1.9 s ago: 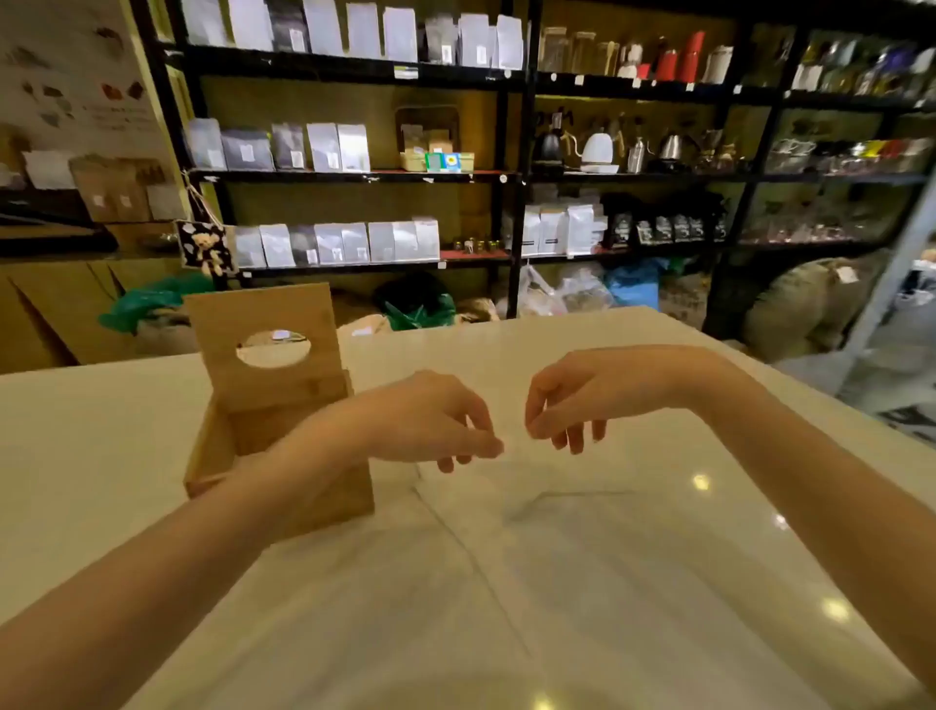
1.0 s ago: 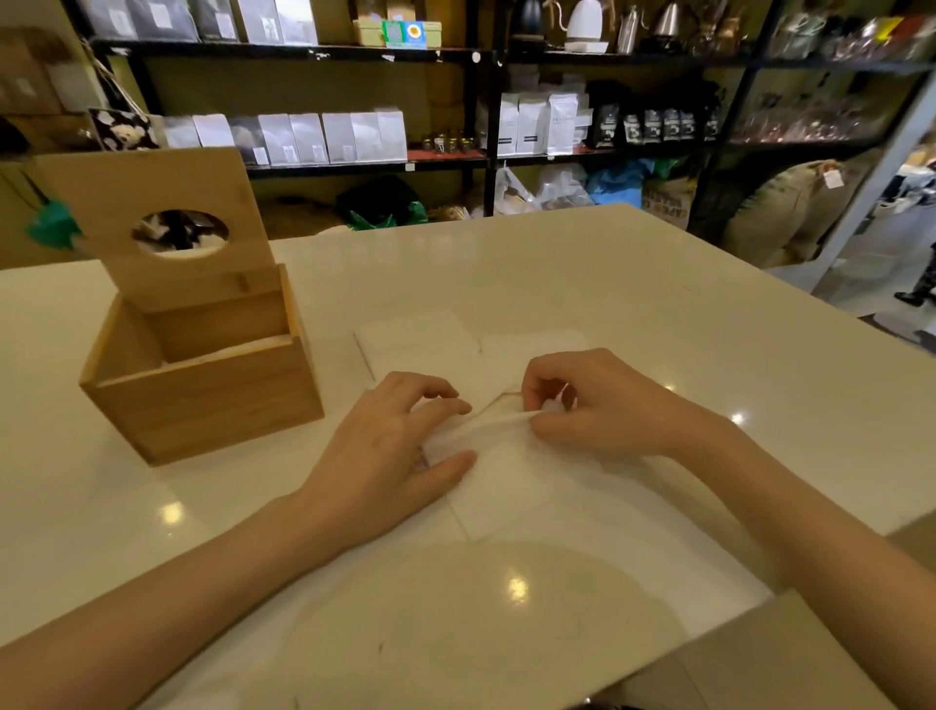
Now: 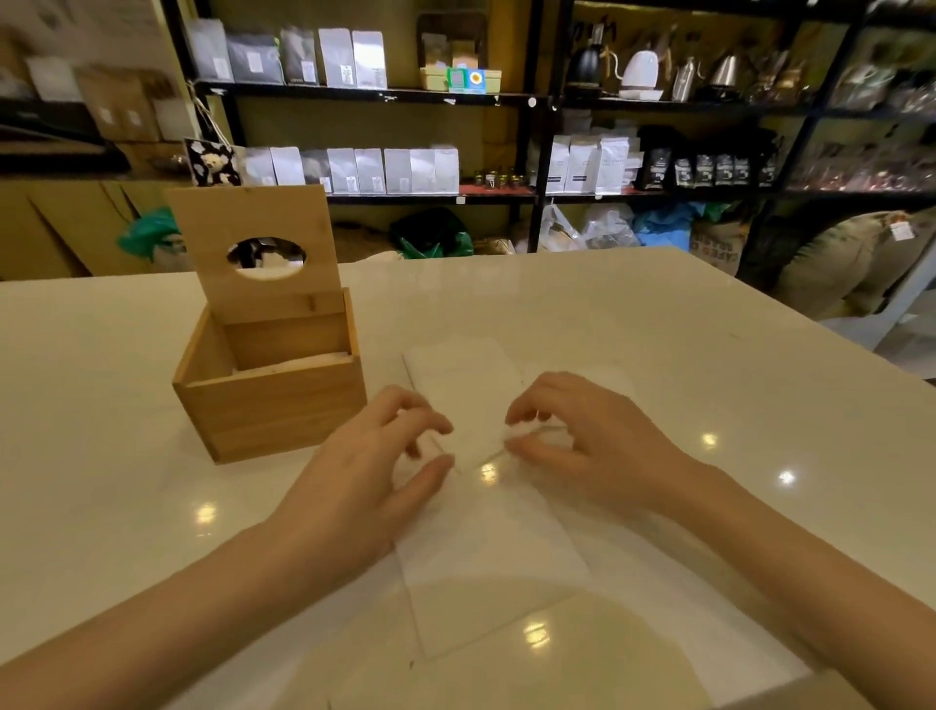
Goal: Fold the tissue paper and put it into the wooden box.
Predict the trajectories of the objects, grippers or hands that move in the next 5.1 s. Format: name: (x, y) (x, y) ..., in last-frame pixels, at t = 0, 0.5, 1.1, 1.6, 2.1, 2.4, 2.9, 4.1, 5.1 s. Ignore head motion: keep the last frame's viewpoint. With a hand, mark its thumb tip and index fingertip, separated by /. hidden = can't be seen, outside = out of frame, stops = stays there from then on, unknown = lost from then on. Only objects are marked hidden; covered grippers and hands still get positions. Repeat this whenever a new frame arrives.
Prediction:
white tissue sheet: (475, 427) (475, 427) (477, 425) (491, 411) (495, 556) (488, 564) (488, 569) (488, 569) hidden
white tissue sheet: (603, 381) (603, 381) (603, 381) (603, 381) (603, 381) (603, 381) (603, 381) (596, 362) (493, 553)
left hand: (459, 455)/(470, 423) (461, 402)/(455, 364) (450, 407)/(456, 394) (451, 359)/(457, 348) (440, 519)/(443, 502) (436, 521)/(437, 507) (529, 419)/(535, 402) (542, 330)/(560, 348) (434, 518)/(447, 493)
right hand: (507, 437)/(505, 423) (503, 396)/(483, 373) (508, 401)/(493, 372) (525, 362)/(522, 361) (517, 494)/(518, 500) (512, 502)/(520, 493) (604, 409)/(596, 395) (647, 322)/(633, 326) (520, 485)/(513, 479)

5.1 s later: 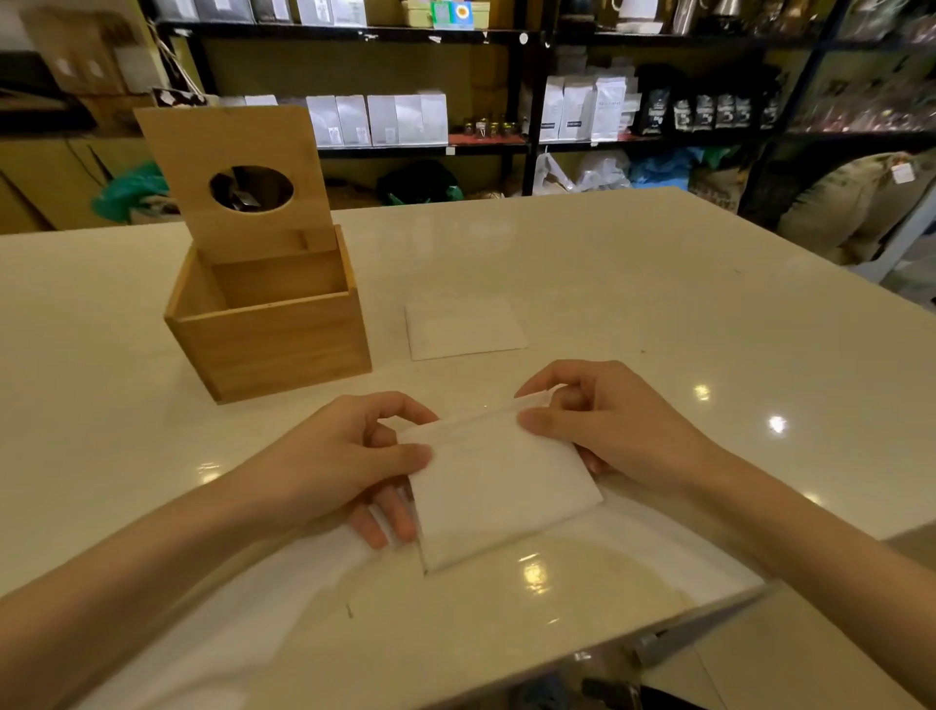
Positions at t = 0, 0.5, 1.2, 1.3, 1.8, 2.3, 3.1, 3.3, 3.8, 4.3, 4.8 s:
white tissue sheet: (497, 480) (483, 492) (482, 501) (482, 501) (482, 501) (482, 501) hidden hidden hidden hidden hidden
white tissue sheet: (464, 326) (464, 326) (464, 326) (464, 326) (486, 330) (490, 349) (486, 498) (485, 496) (484, 499) (454, 473) (306, 349)
left hand: (438, 446)/(450, 424) (426, 448)/(437, 416) (467, 331)/(468, 302) (463, 331)/(472, 303) (462, 324)/(474, 323) (451, 287)/(476, 294) (440, 443)/(449, 420) (426, 406)/(439, 379) (439, 450)/(447, 437) (413, 429)/(422, 403) (280, 314)/(280, 327)
right hand: (522, 414)/(515, 409) (502, 430)/(503, 404) (508, 342)/(492, 329) (508, 340)/(494, 337) (515, 304)/(502, 315) (541, 281)/(517, 304) (515, 439)/(507, 411) (535, 400)/(502, 391) (504, 443)/(494, 427) (484, 412)/(465, 376) (358, 293)/(369, 301)

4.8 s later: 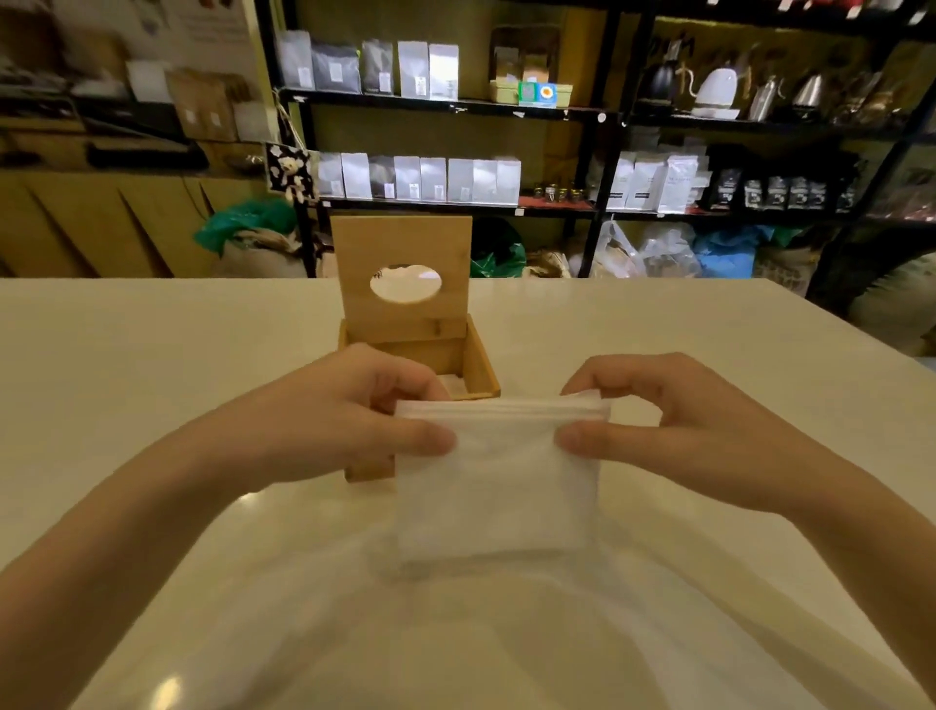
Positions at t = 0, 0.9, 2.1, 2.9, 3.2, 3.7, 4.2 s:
white tissue sheet: (497, 480) (398, 206) (415, 385) (417, 395) (415, 391) stops
left hand: (472, 440)/(469, 451) (368, 165)/(379, 148) (363, 374)/(355, 369) (384, 362)/(363, 372) (388, 334)/(358, 387) (394, 327)/(361, 397) (402, 339)/(362, 385)
right hand: (552, 431)/(552, 434) (468, 174)/(462, 172) (461, 340)/(467, 345) (450, 353)/(437, 365) (457, 360)/(470, 374) (427, 334)/(442, 396) (433, 344)/(459, 370)

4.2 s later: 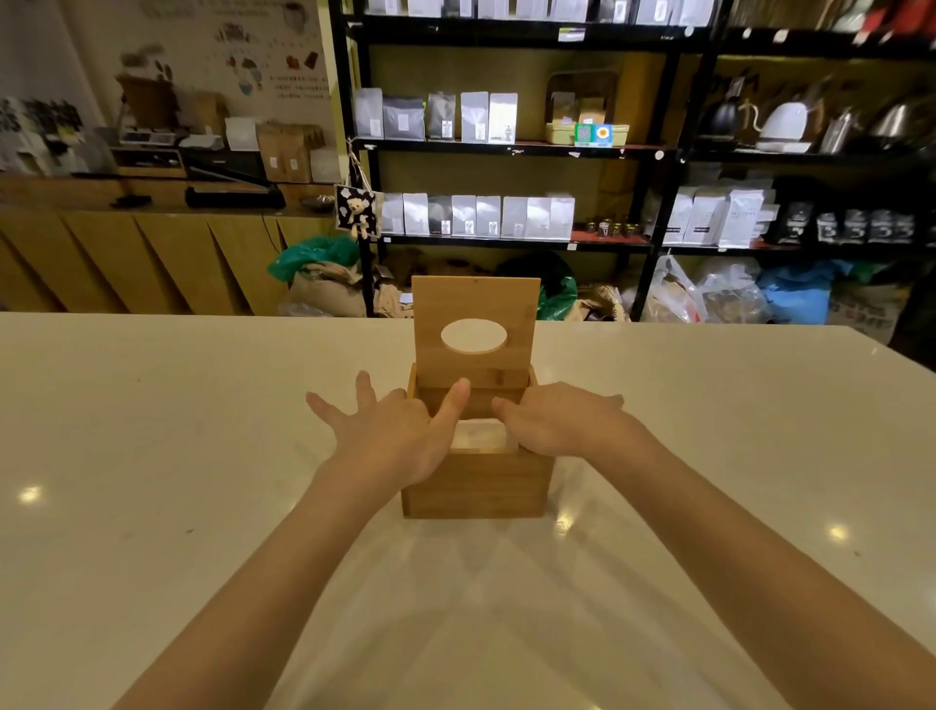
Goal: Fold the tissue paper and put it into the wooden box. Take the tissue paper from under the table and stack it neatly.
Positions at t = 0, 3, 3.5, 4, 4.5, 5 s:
right hand: (495, 395)/(518, 418) outside/(574, 707) unknown

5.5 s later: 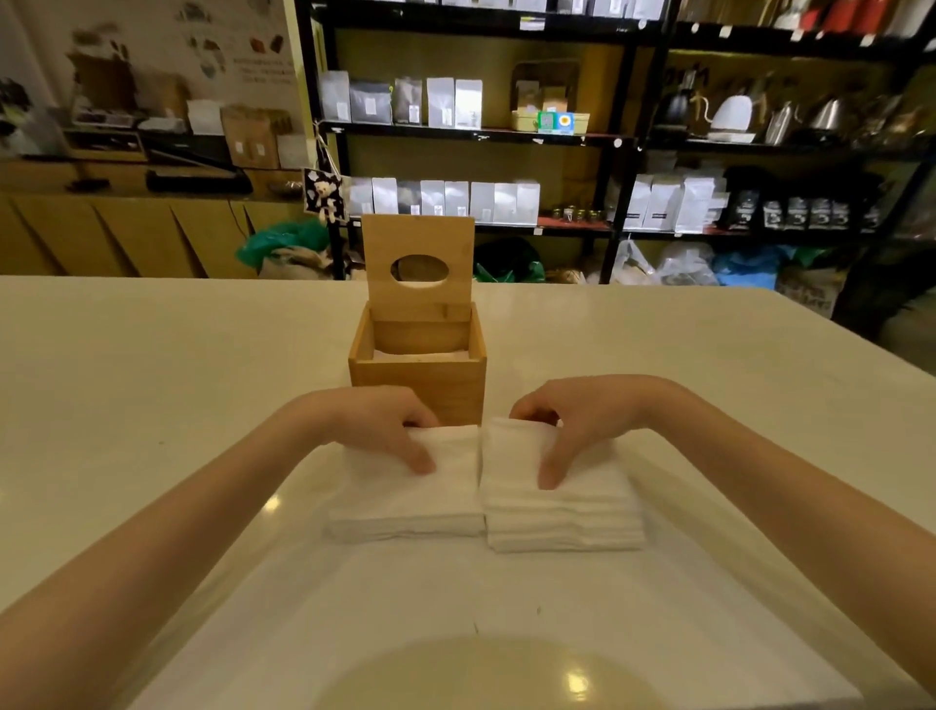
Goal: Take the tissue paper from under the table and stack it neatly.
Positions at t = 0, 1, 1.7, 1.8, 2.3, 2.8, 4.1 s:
stack of white tissues: (409, 483) (407, 483) (374, 442) (378, 418) (547, 398) (540, 443) (543, 459)
stack of white tissues: (560, 487) (549, 505) (549, 505) (549, 505) (549, 505) (549, 505) (555, 523)
left hand: (442, 467)/(443, 464) (387, 463)/(402, 417) (351, 428)/(351, 396) (345, 405)/(352, 367) (483, 394)/(507, 384) (494, 442)/(500, 434) (521, 485)/(506, 423)
right hand: (533, 486)/(508, 448) (420, 467)/(418, 438) (383, 414)/(381, 408) (392, 396)/(389, 382) (568, 366)/(574, 375) (564, 413)/(559, 393) (573, 486)/(550, 430)

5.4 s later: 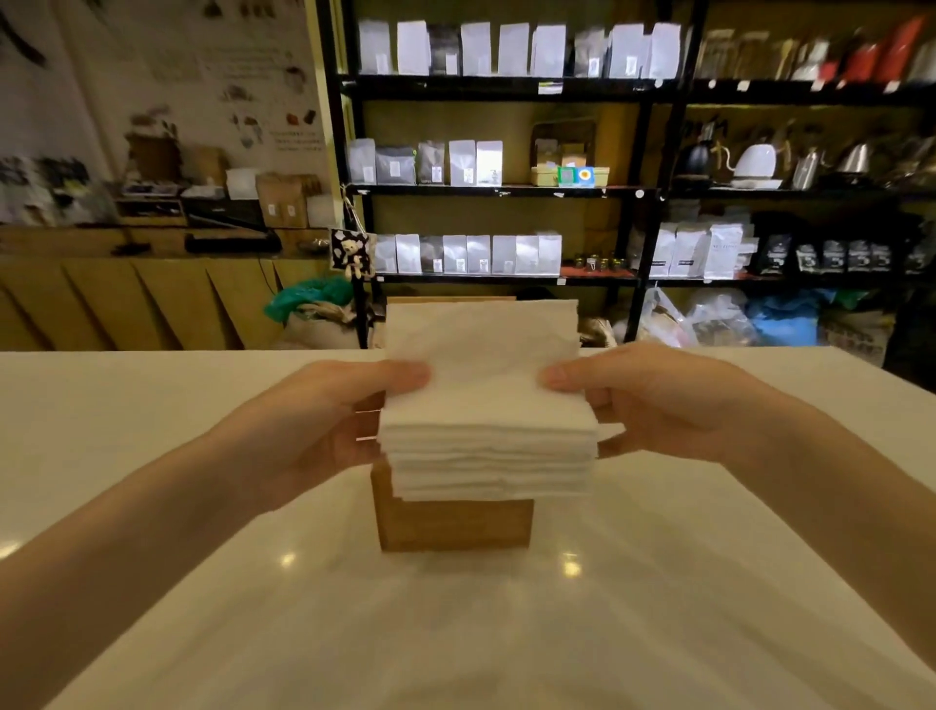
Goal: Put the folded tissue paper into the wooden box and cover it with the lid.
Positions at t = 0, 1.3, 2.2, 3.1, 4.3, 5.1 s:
stack of white tissues: (486, 384) (461, 437) (463, 475) (459, 477) (451, 485) (460, 483)
left hand: (433, 383)/(442, 384) (428, 425)/(401, 429) (437, 463)/(408, 463) (441, 498)/(438, 427) (407, 472)/(407, 454) (436, 512)/(426, 459)
right hand: (546, 398)/(527, 396) (490, 417)/(500, 430) (478, 453)/(504, 449) (488, 499)/(482, 437) (464, 475)/(480, 464) (476, 503)/(492, 470)

